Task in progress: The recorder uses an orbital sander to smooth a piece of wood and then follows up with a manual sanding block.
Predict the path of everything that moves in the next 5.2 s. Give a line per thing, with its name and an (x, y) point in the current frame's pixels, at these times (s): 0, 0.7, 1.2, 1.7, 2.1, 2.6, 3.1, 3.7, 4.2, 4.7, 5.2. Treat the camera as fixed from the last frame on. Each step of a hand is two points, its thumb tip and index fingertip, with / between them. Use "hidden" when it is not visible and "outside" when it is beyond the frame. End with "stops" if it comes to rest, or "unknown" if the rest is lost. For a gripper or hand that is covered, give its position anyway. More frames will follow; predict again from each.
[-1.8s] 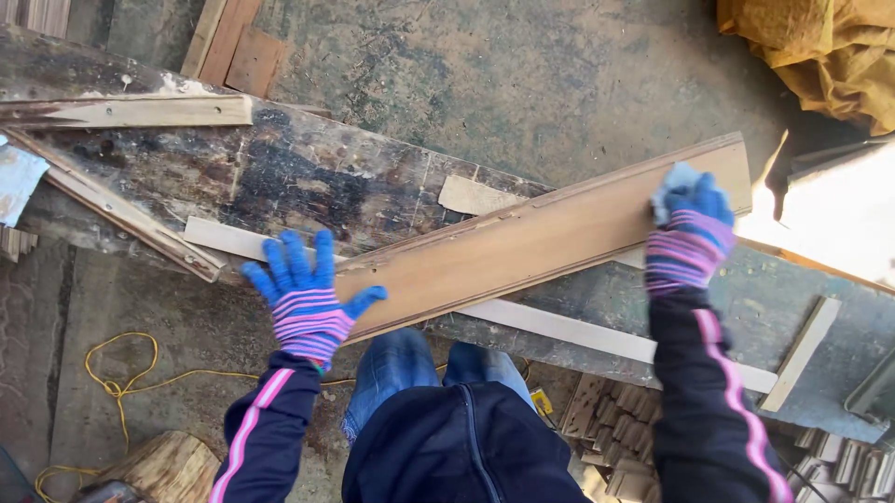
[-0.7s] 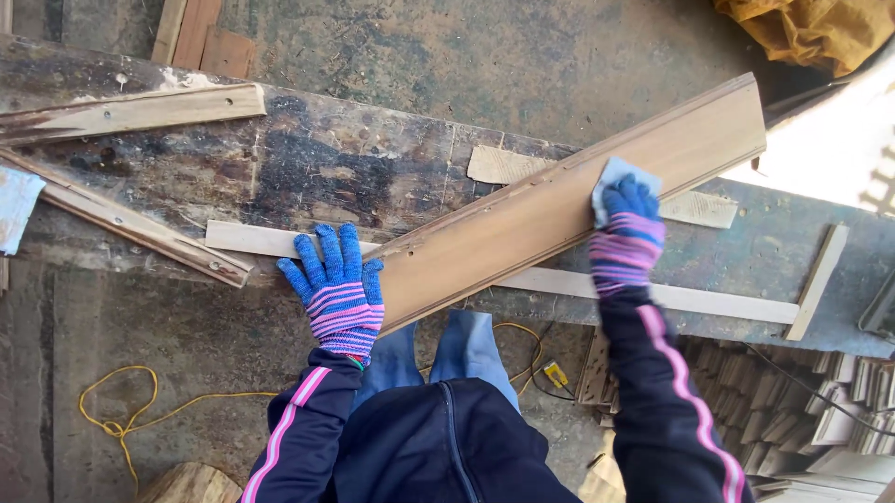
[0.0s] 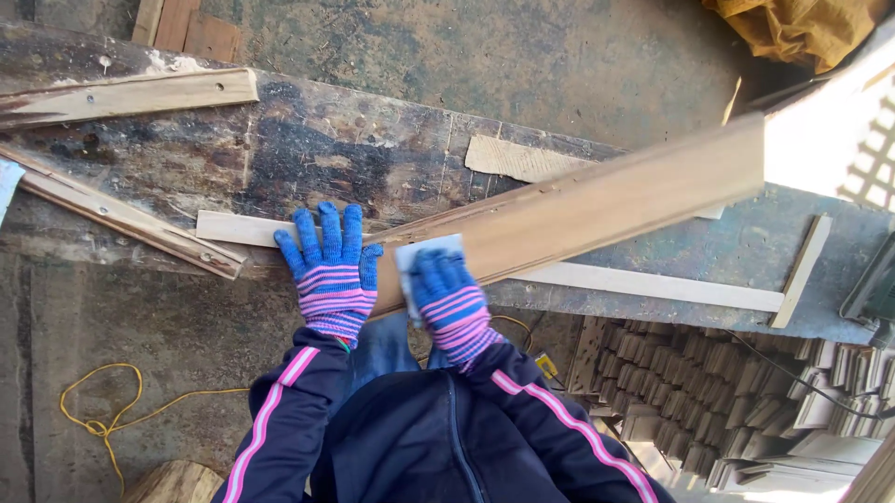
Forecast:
long grooved wooden board: (545, 222) (541, 268) (515, 271) (524, 267) (528, 266) (526, 259) (533, 256) (535, 259) (533, 257) (541, 259) (551, 220)
light blue sanding pad: (429, 268) (448, 289) (453, 297) (494, 274) (580, 249) (564, 244) (575, 246) (596, 247) (602, 238) (616, 259) (623, 181)
left hand: (377, 251)/(349, 207) (392, 226)/(359, 188) (389, 232)/(354, 197) (389, 228)/(355, 190) (390, 226)/(356, 187) (385, 218)/(347, 180) (387, 217)/(349, 177) (387, 217)/(350, 177) (387, 217)/(350, 177) (417, 264)/(377, 194) (443, 310)/(400, 227)
right hand: (422, 296)/(417, 268) (453, 308)/(441, 290) (470, 319)/(445, 307) (494, 298)/(481, 283) (560, 271)/(555, 253) (548, 260)/(547, 241) (560, 259)/(564, 241) (576, 260)/(577, 247) (589, 252)/(588, 236) (597, 274)/(599, 257) (611, 206)/(613, 187)

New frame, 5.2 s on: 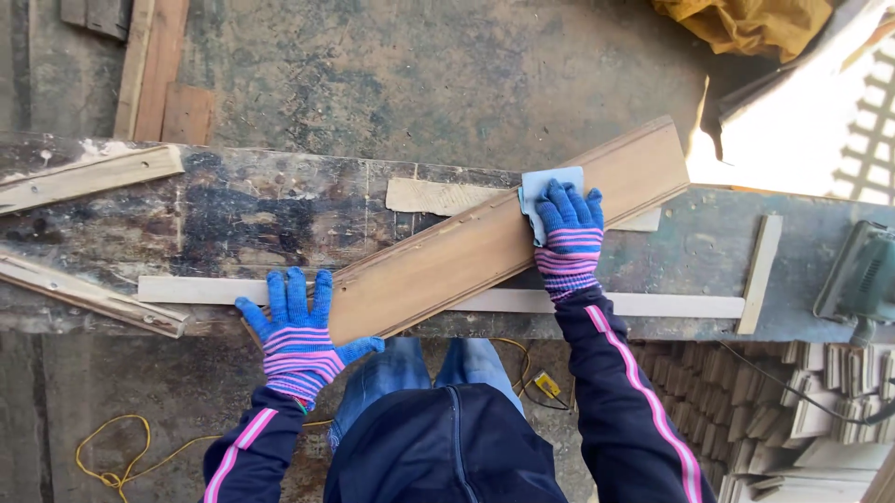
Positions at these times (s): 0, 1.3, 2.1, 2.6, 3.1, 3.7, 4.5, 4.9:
long grooved wooden board: (478, 247) (452, 253) (451, 249) (458, 256) (454, 253) (475, 246) stops
light blue sanding pad: (551, 200) (410, 271) (481, 230) (494, 242) (469, 250) (613, 188) (488, 249) (520, 237)
left hand: (377, 347)/(324, 270) (365, 354)/(307, 266) (368, 351)/(308, 267) (367, 351)/(310, 267) (364, 356)/(307, 268) (392, 315)/(332, 247) (426, 253)/(391, 213) (426, 252)/(392, 211)
right hand: (543, 226)/(540, 206) (412, 294)/(402, 264) (479, 262)/(461, 235) (488, 265)/(478, 248) (463, 279)/(448, 255) (596, 195)/(605, 185) (515, 238)/(514, 208) (532, 237)/(535, 227)

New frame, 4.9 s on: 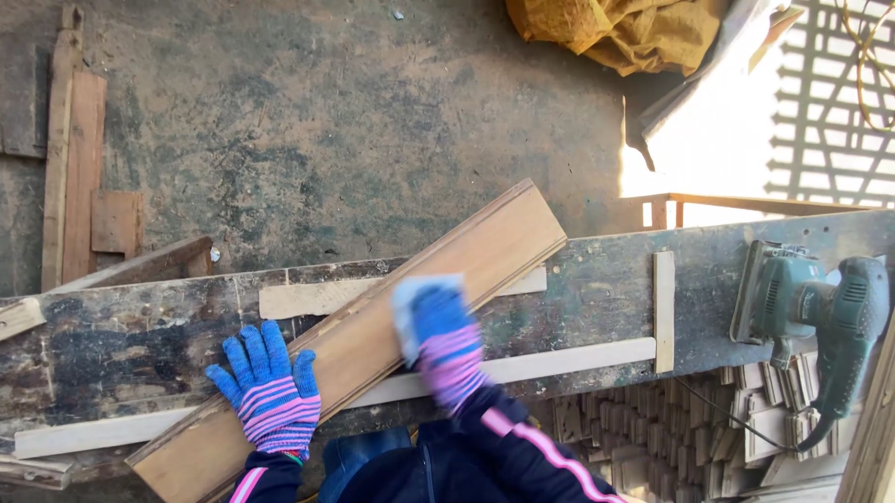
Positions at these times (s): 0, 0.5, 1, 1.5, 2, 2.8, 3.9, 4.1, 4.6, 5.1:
long grooved wooden board: (366, 342) (370, 330) (371, 329) (361, 343) (355, 341) (347, 341) (332, 364) (331, 369) (341, 360) (373, 356)
light blue sanding pad: (425, 310) (471, 290) (509, 259) (430, 277) (379, 324) (490, 258) (433, 313) (351, 361) (616, 230) (676, 295)
left hand: (310, 356)/(266, 323) (314, 354)/(271, 321) (314, 354)/(271, 321) (311, 357)/(267, 326) (302, 354)/(255, 325) (298, 351)/(249, 322) (303, 364)/(254, 336) (301, 368)/(254, 338) (370, 377)/(305, 302) (371, 390)/(333, 334)
right hand: (437, 310)/(441, 297) (493, 302)/(489, 264) (508, 273)/(496, 262) (436, 295)/(428, 268) (393, 336)/(374, 310) (480, 282)/(476, 259) (435, 336)/(424, 328) (371, 372)/(352, 361) (614, 252)/(613, 235) (674, 312)/(679, 297)

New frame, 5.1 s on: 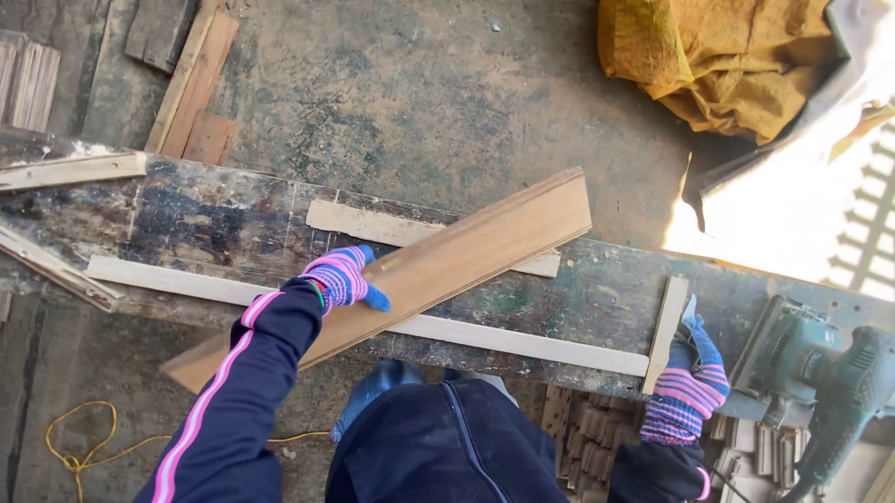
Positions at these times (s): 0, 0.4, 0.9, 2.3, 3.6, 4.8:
long grooved wooden board: (394, 285) (428, 175) (337, 291) (375, 261) (384, 258) (382, 266)
light blue sanding pad: (689, 316) (775, 306) (790, 270) (472, 207) (386, 242) (497, 166)
left hand: (383, 309)/(367, 257) (408, 235)/(361, 220) (343, 304)/(335, 294) (339, 271)/(320, 228) (341, 265)/(322, 237) (343, 267)/(325, 240)
right hand: (683, 331)/(692, 318) (654, 286)/(660, 272) (637, 242)/(639, 229) (467, 221)/(468, 201) (398, 254)/(386, 231) (481, 178)/(484, 161)

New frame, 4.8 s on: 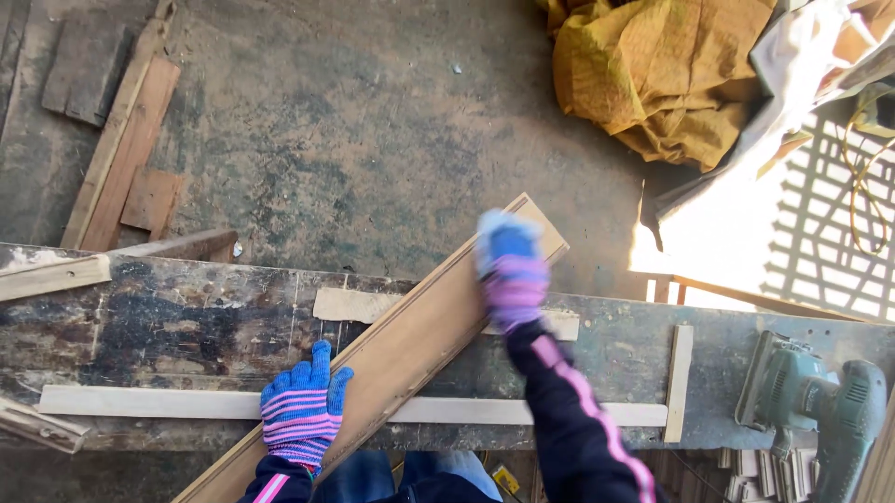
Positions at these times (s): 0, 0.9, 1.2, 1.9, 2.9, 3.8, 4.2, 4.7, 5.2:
long grooved wooden board: (392, 361) (402, 346) (398, 352) (377, 382) (402, 372) (396, 367) (385, 362) (383, 362) (388, 348)
light blue sanding pad: (503, 238) (552, 228) (438, 329) (484, 305) (548, 238) (470, 325) (443, 338) (426, 303) (394, 330)
left hand: (348, 372)/(321, 342) (349, 372)/(322, 343) (349, 371)/(318, 343) (358, 449)/(337, 363) (369, 406)/(353, 356) (369, 397)/(354, 347) (361, 395)/(345, 343) (357, 404)/(332, 354) outside/(235, 469)
right hand: (488, 251)/(489, 233) (534, 248)/(529, 229) (437, 348)/(429, 322) (463, 319)/(465, 300) (536, 245)/(533, 235) (461, 337)/(460, 322) (437, 359)/(430, 336) (434, 316)/(426, 293) (404, 357)/(378, 340)

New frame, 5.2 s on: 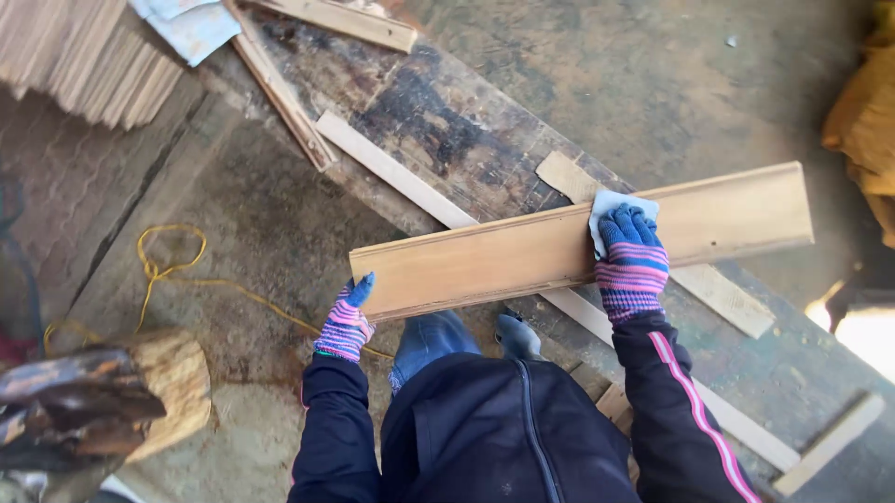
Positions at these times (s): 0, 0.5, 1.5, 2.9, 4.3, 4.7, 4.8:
long grooved wooden board: (580, 245) (498, 296) (539, 298) (532, 292) hidden (516, 267) (519, 270)
light blue sanding pad: (621, 221) (583, 303) (416, 232) (565, 268) (607, 320) (728, 370) (649, 348)
left hand: (372, 315)/(375, 276) (323, 232)/(332, 216) (322, 121)/(400, 158) (356, 232)/(373, 193) unknown
right hand: (609, 251)/(601, 221) (560, 319)/(573, 288) (399, 252)/(407, 221) (519, 233)/(520, 224) (610, 343)/(635, 323) (700, 365)/(726, 347) (647, 363)/(673, 340)

